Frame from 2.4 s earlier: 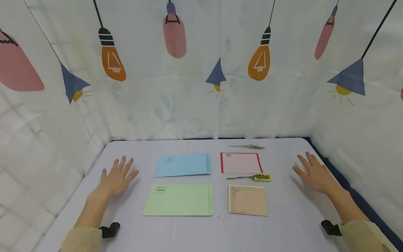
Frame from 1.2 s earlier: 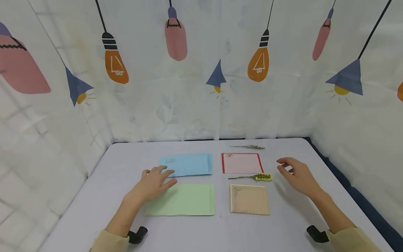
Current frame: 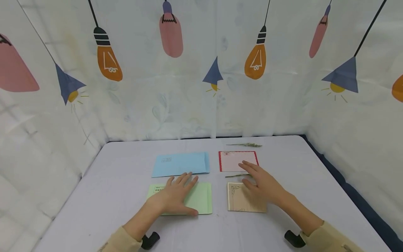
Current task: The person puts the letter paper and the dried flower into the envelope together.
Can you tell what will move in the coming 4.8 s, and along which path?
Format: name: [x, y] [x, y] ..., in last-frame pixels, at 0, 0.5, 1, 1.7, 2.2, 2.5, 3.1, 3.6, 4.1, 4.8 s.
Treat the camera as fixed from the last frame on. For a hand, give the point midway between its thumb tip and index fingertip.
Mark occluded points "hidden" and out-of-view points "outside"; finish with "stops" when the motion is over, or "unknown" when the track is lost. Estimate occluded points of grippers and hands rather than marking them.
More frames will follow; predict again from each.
green envelope: [178, 199] [178, 198] [179, 197] [181, 193] stops
right hand: [236, 175] [225, 182] [216, 185] [210, 191] [205, 191] [203, 191] [202, 192] [211, 188] [242, 180] [256, 188]

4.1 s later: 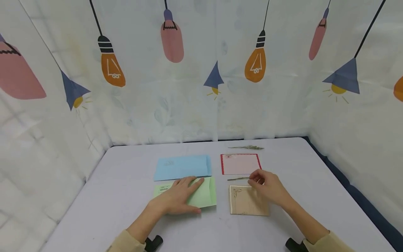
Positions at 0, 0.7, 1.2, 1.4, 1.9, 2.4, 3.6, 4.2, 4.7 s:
beige lined letter paper: [249, 200] [249, 200] [248, 201] [248, 200] [247, 196] [247, 196] [245, 191] stops
yellow dried flower sprig: [246, 178] [246, 178] [246, 178] [246, 178] [246, 178] [246, 178] [256, 173] stops
right hand: [244, 183] [259, 191] [257, 197] [256, 194] [255, 189] [257, 199] [255, 191] stops

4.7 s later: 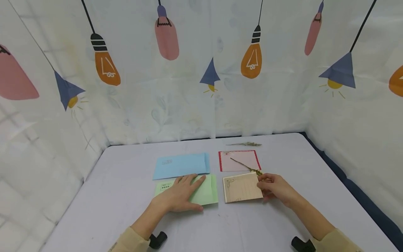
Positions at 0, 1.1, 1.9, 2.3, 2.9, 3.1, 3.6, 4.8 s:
beige lined letter paper: [242, 188] [235, 185] [232, 187] [227, 188] [220, 188] stops
right hand: [251, 184] [245, 183] [241, 185] [236, 185] [230, 185] [229, 186] [226, 186] [215, 185]

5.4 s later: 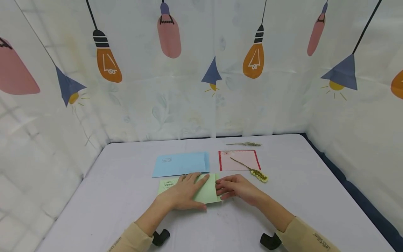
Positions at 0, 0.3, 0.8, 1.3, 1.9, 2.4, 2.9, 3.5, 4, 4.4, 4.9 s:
yellow dried flower sprig: [253, 170] [253, 170] [253, 170] [253, 170] [253, 171] [253, 171] [252, 171] [246, 173] [244, 176] [243, 183] [239, 185]
right hand: [212, 186] [215, 184] [230, 180] [247, 176] [254, 173] [254, 176] [253, 177] [248, 177] [246, 181] [247, 186] [244, 188]

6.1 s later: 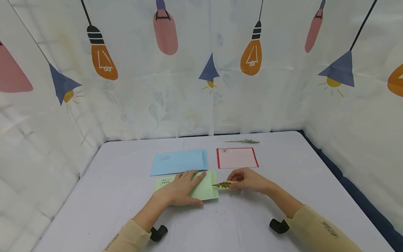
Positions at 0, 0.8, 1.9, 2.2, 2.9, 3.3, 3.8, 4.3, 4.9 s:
green envelope: [186, 188] [186, 188] [185, 187] [186, 187] [185, 187] [184, 188] [183, 187] [183, 188] [180, 193]
right hand: [223, 187] [213, 183] [210, 184] [209, 185] [208, 188] [207, 186] [206, 189] [206, 188] [213, 186]

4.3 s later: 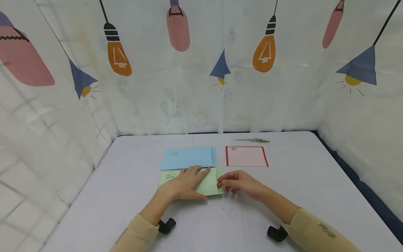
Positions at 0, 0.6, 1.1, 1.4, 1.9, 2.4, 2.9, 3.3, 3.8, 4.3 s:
left hand: [203, 185] [200, 190] [199, 192] [201, 190] [202, 170] [195, 159] [194, 159] [194, 157] [196, 158] [199, 159]
right hand: [214, 184] [221, 182] [222, 182] [222, 182] [223, 180] [223, 177] [223, 177] [224, 175] [222, 167] [219, 158]

